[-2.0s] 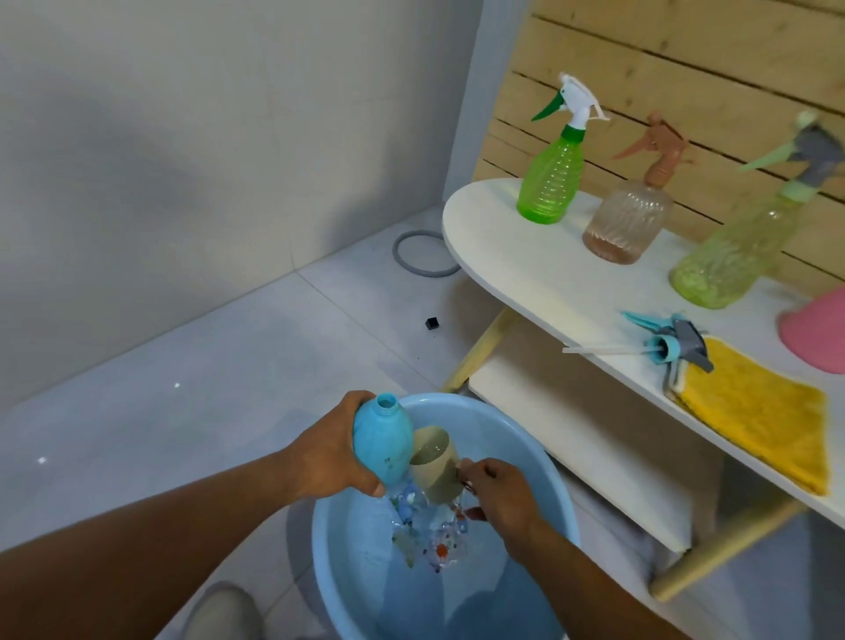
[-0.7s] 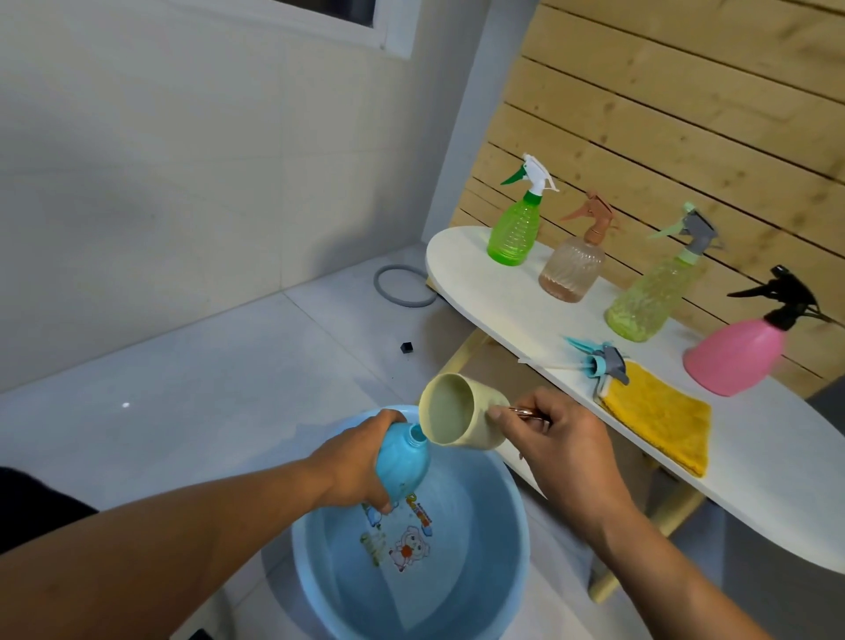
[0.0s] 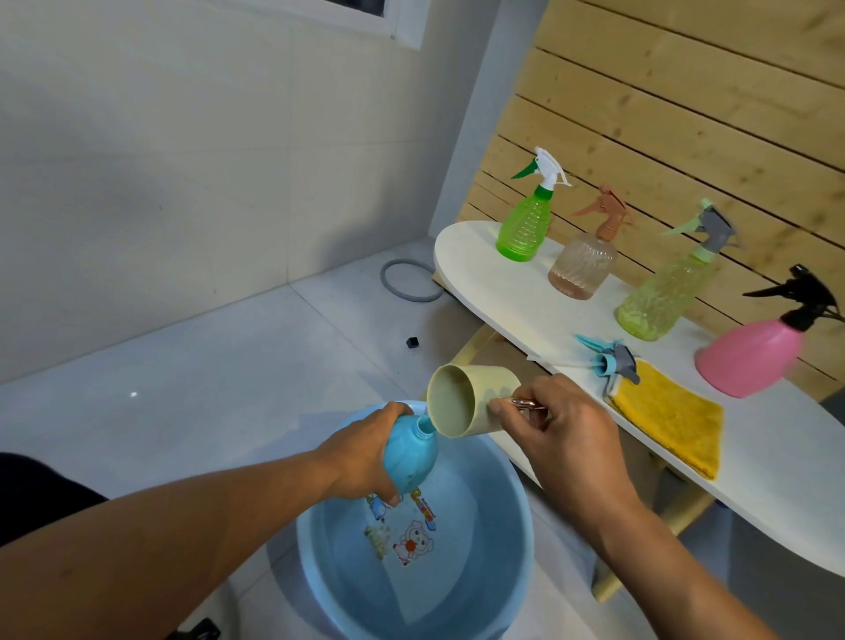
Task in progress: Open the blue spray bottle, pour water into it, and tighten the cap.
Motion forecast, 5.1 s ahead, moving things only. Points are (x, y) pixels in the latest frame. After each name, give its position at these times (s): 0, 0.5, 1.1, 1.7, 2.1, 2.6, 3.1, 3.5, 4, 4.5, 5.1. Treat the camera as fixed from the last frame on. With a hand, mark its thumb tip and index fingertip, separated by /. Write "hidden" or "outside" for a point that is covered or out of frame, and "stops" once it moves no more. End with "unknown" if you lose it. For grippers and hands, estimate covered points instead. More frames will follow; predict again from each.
blue spray bottle body: (411, 451) (410, 452) (413, 451) (406, 445) (403, 445) (397, 428) (390, 429) (379, 445) (401, 452) (408, 453) (410, 452)
cream mug with metal handle: (471, 401) (474, 394) (473, 384) (472, 398) (461, 457) (437, 469) (402, 486) (437, 453) (471, 416) (468, 404) (465, 401)
left hand: (399, 503)/(413, 414) (399, 504)/(413, 415) (405, 500)/(415, 414) (401, 495)/(407, 409) (404, 493)/(403, 410) (401, 470)/(395, 400) (394, 473)/(389, 400) (378, 496)/(380, 415) (402, 506)/(402, 419) (404, 505)/(408, 419) (404, 505)/(410, 416)
right hand: (498, 402)/(516, 417) (496, 403)/(509, 410) (490, 411)/(502, 408) (502, 399)/(516, 424) (481, 448)/(482, 469) (447, 488)/(441, 483) (418, 475)/(415, 490) (464, 451)/(469, 472) (510, 413)/(521, 437) (500, 402)/(513, 417) (491, 405)/(503, 414)

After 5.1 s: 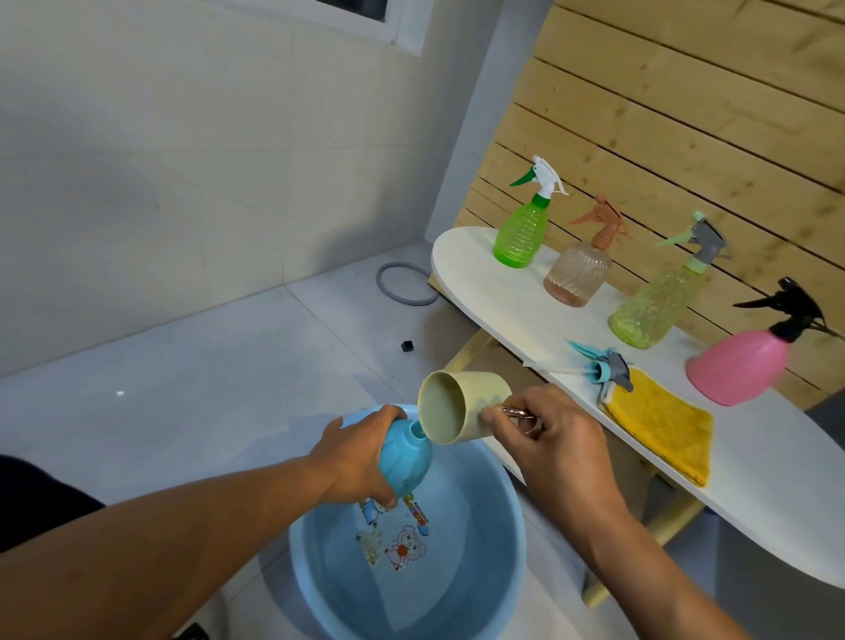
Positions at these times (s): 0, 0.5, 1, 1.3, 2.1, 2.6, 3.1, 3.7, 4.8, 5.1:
blue spray bottle body: (405, 457) (405, 457) (406, 457) (406, 456) (392, 440) (385, 431) (375, 436) (384, 455) (399, 453) (399, 452)
cream mug with metal handle: (462, 406) (466, 398) (465, 389) (459, 385) (445, 476) (416, 466) (396, 484) (452, 427) (453, 398) (456, 395)
left hand: (399, 510)/(405, 420) (399, 508)/(405, 421) (401, 507)/(407, 420) (404, 507)/(408, 419) (403, 487)/(391, 410) (394, 475)/(381, 406) (382, 480)/(376, 406) (384, 506)/(387, 424) (402, 497)/(402, 414) (403, 499)/(402, 415)
right hand: (488, 411)/(500, 420) (487, 413)/(494, 414) (482, 421)/(492, 416) (476, 422)/(488, 422) (465, 481)/(466, 495) (421, 489)/(416, 484) (414, 471)/(411, 483) (485, 417)/(499, 443) (472, 404)/(484, 411) (474, 401)/(487, 408)

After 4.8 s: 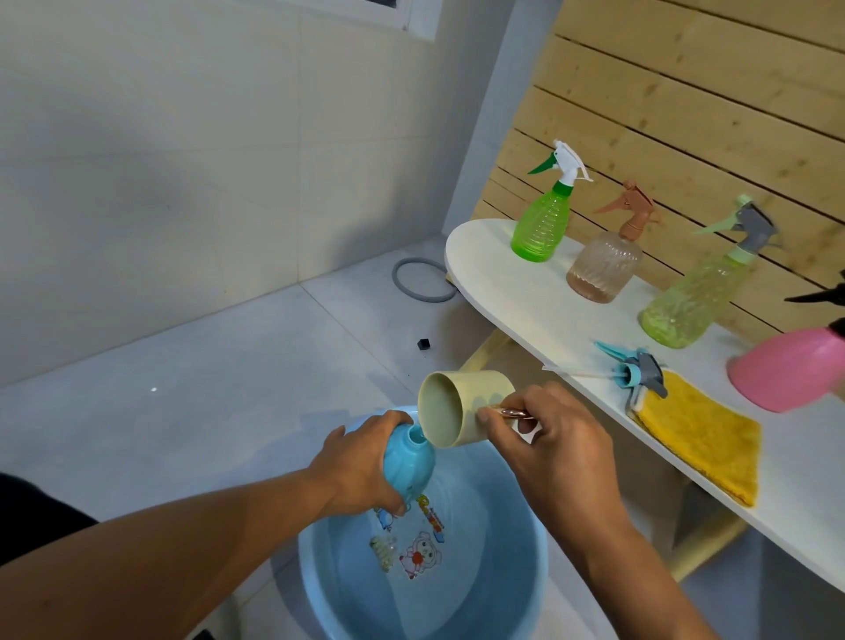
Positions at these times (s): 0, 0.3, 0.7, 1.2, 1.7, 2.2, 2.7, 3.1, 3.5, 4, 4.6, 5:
blue spray bottle body: (409, 462) (409, 461) (411, 462) (412, 462) (411, 460) (401, 448) (394, 451) (393, 446) (384, 460) (402, 460) stops
cream mug with metal handle: (463, 408) (466, 405) (472, 399) (472, 393) (470, 397) (462, 480) (436, 469) (412, 493) (438, 448) (465, 411) (458, 402) (461, 403)
left hand: (412, 509)/(413, 420) (413, 512)/(413, 421) (415, 510)/(415, 421) (415, 514)/(417, 425) (414, 517)/(415, 426) (405, 497)/(402, 420) (399, 494)/(393, 418) (396, 493)/(394, 416) (384, 505)/(387, 428) (405, 507)/(405, 421) (412, 510)/(408, 423) (412, 508)/(410, 422)
right hand: (485, 414)/(498, 421) (486, 411)/(501, 419) (487, 413)/(500, 416) (482, 417)/(498, 419) (496, 408)/(509, 422) (487, 480)/(484, 493) (440, 485)/(436, 481) (422, 474)/(419, 489) (465, 445)/(474, 462) (502, 410)/(511, 425) (487, 404)/(496, 413) (481, 410)/(490, 411)

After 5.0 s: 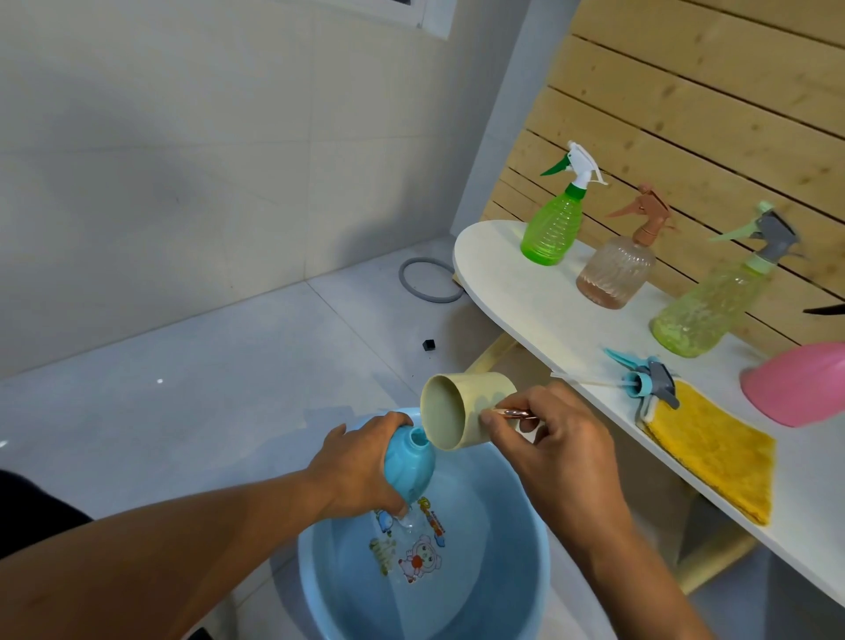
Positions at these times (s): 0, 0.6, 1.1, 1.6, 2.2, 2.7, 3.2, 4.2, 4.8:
blue spray bottle body: (409, 463) (412, 463) (414, 462) (404, 459) (389, 456) (388, 447) (389, 464) (418, 471) (419, 467)
cream mug with metal handle: (466, 409) (471, 401) (466, 390) (471, 429) (454, 496) (411, 466) (438, 461) (471, 412) (477, 410)
left hand: (413, 513)/(414, 425) (417, 510)/(416, 423) (419, 512)/(418, 425) (405, 505)/(405, 426) (394, 503)/(388, 428) (391, 489)/(389, 416) (392, 506)/(391, 428) (421, 524)/(422, 433) (423, 522)/(422, 433)
right hand: (487, 417)/(496, 418) (486, 419)/(495, 416) (480, 418)/(491, 418) (495, 420)/(502, 438) (462, 497)/(460, 501) (400, 474)/(395, 486) (469, 459)/(472, 472) (506, 416)/(519, 427) (498, 422)/(512, 427)

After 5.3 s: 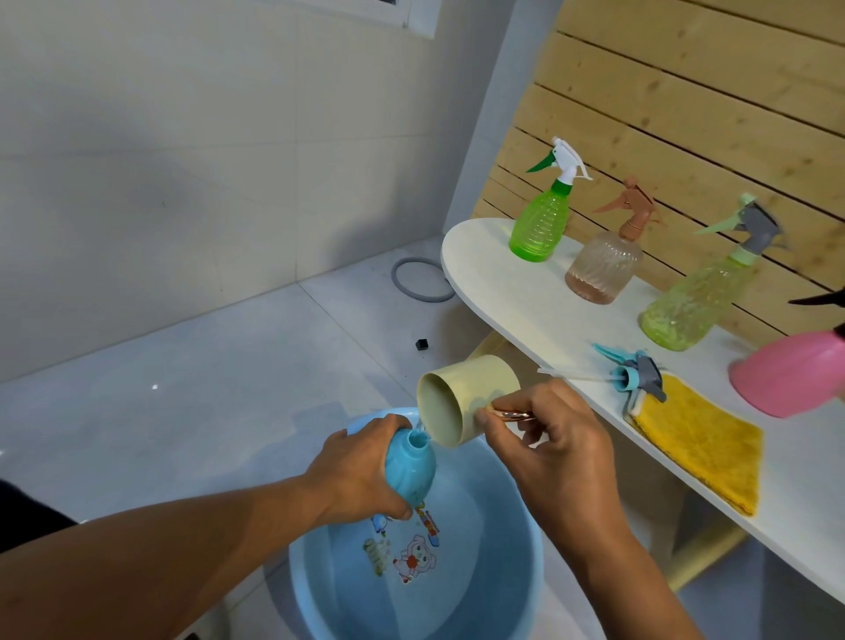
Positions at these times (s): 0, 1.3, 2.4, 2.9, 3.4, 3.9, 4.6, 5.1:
blue spray bottle body: (411, 466) (401, 462) (381, 443) (370, 456) (373, 466) (390, 462) (395, 459) (399, 456)
cream mug with metal handle: (466, 400) (470, 452) (369, 514) (413, 479) (439, 432) (432, 399) (444, 393) (449, 386)
left hand: (414, 521)/(412, 431) (409, 513)/(403, 429) (390, 491)/(381, 415) (380, 506)/(371, 424) (381, 517)/(376, 435) (399, 513)/(391, 428) (406, 510)/(396, 427) (410, 504)/(399, 422)
right hand: (480, 417)/(494, 414) (494, 433)/(499, 448) (368, 538)/(362, 549) (438, 496)/(438, 511) (476, 439)/(492, 461) (468, 405)/(492, 424) (468, 407)/(490, 419) (470, 407)/(489, 411)

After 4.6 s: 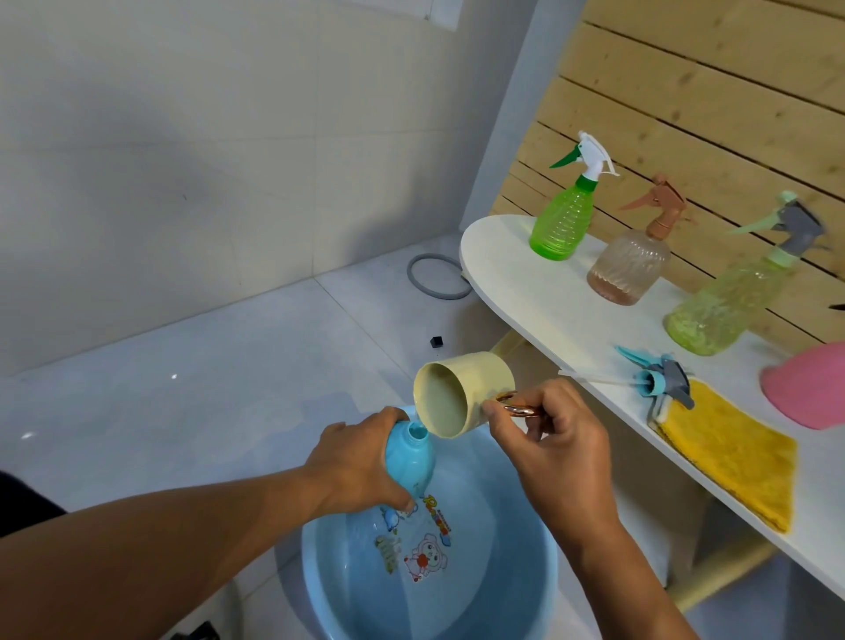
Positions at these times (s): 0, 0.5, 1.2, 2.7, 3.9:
blue spray bottle body: (409, 458) (413, 455) (419, 453) (398, 439) (427, 450)
cream mug with metal handle: (462, 393) (467, 386) (470, 375) (384, 507) (507, 424)
left hand: (419, 510)/(410, 425) (424, 504)/(413, 420) (430, 506)/(422, 420) (407, 485)/(402, 410) (443, 501)/(421, 422)
right hand: (487, 408)/(509, 421) (489, 409)/(508, 413) (491, 413)/(512, 425) (409, 491)/(401, 499) (567, 440)/(567, 444)

